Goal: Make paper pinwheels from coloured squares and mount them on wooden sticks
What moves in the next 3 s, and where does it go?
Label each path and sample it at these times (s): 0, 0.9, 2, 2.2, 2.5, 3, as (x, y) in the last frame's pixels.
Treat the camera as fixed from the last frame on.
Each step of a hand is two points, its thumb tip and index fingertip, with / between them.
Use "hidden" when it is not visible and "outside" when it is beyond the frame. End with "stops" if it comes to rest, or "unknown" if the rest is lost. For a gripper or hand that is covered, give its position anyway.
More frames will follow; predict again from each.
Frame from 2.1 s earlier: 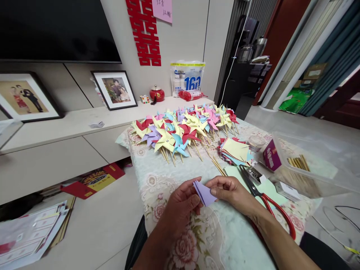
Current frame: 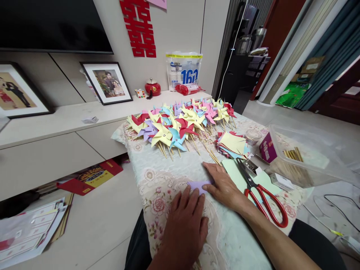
left hand: (203, 214)/(205, 196) (205, 216)/(204, 197) (200, 195)/(197, 200) (200, 195)/(197, 201) (200, 188)/(196, 192) (200, 189)/(198, 192)
right hand: (205, 185)/(201, 164) (210, 182)/(202, 167) (205, 193)/(198, 177) (204, 192)/(199, 184) (201, 191)/(207, 192) (203, 184)/(205, 184)

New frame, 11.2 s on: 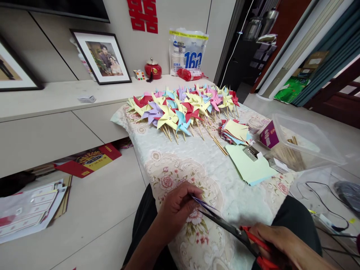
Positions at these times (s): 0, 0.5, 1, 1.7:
purple paper square: (204, 204) (202, 202) (208, 195) (214, 203)
left hand: (198, 200)/(202, 198) (197, 201)/(202, 198) (202, 196)/(202, 199) (197, 198)/(205, 187)

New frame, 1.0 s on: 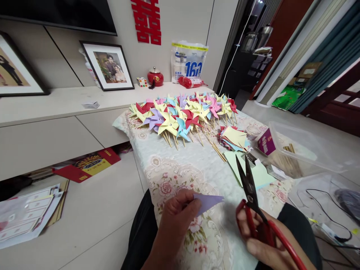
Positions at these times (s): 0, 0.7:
purple paper square: (206, 202) (213, 210)
left hand: (201, 203)/(201, 205) (195, 205)/(204, 193)

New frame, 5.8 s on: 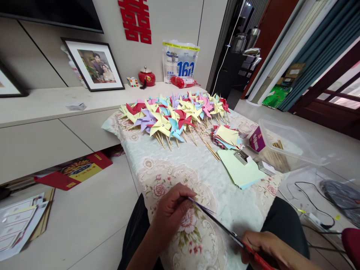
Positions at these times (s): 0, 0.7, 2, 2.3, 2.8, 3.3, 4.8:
purple paper square: (200, 205) (196, 190) (194, 161) (196, 160) stops
red-handled scissors: hidden (253, 184) (245, 174) stops
left hand: (190, 200)/(195, 199) (191, 190)/(188, 186) (193, 155)/(188, 159) (195, 158)/(188, 157) (194, 160)/(188, 155) (196, 162)/(191, 156) (195, 164)/(194, 156)

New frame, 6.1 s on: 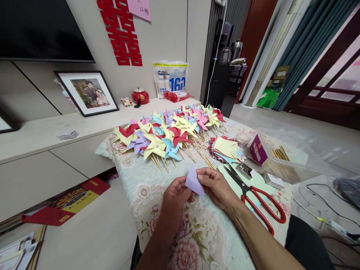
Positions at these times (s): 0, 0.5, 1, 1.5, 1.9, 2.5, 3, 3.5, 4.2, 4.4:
purple paper square: (194, 181) (194, 182) (190, 183) (191, 182) (195, 185) (200, 177) (194, 181) (199, 191) stops
left hand: (194, 187)/(193, 179) (193, 184)/(193, 175) (190, 180)/(193, 191) (190, 181)/(192, 187) (194, 184)/(194, 190) (191, 184)/(189, 178) (194, 185)/(192, 185) (196, 190)/(194, 194) stops
right hand: (196, 176)/(194, 176) (196, 178)/(193, 177) (193, 182)/(193, 176) (200, 172)/(195, 173) (202, 171)/(196, 172) (197, 180)/(197, 167) (193, 185)/(191, 176) (207, 171)/(196, 176) (205, 181)/(194, 178) (202, 183)/(194, 175)

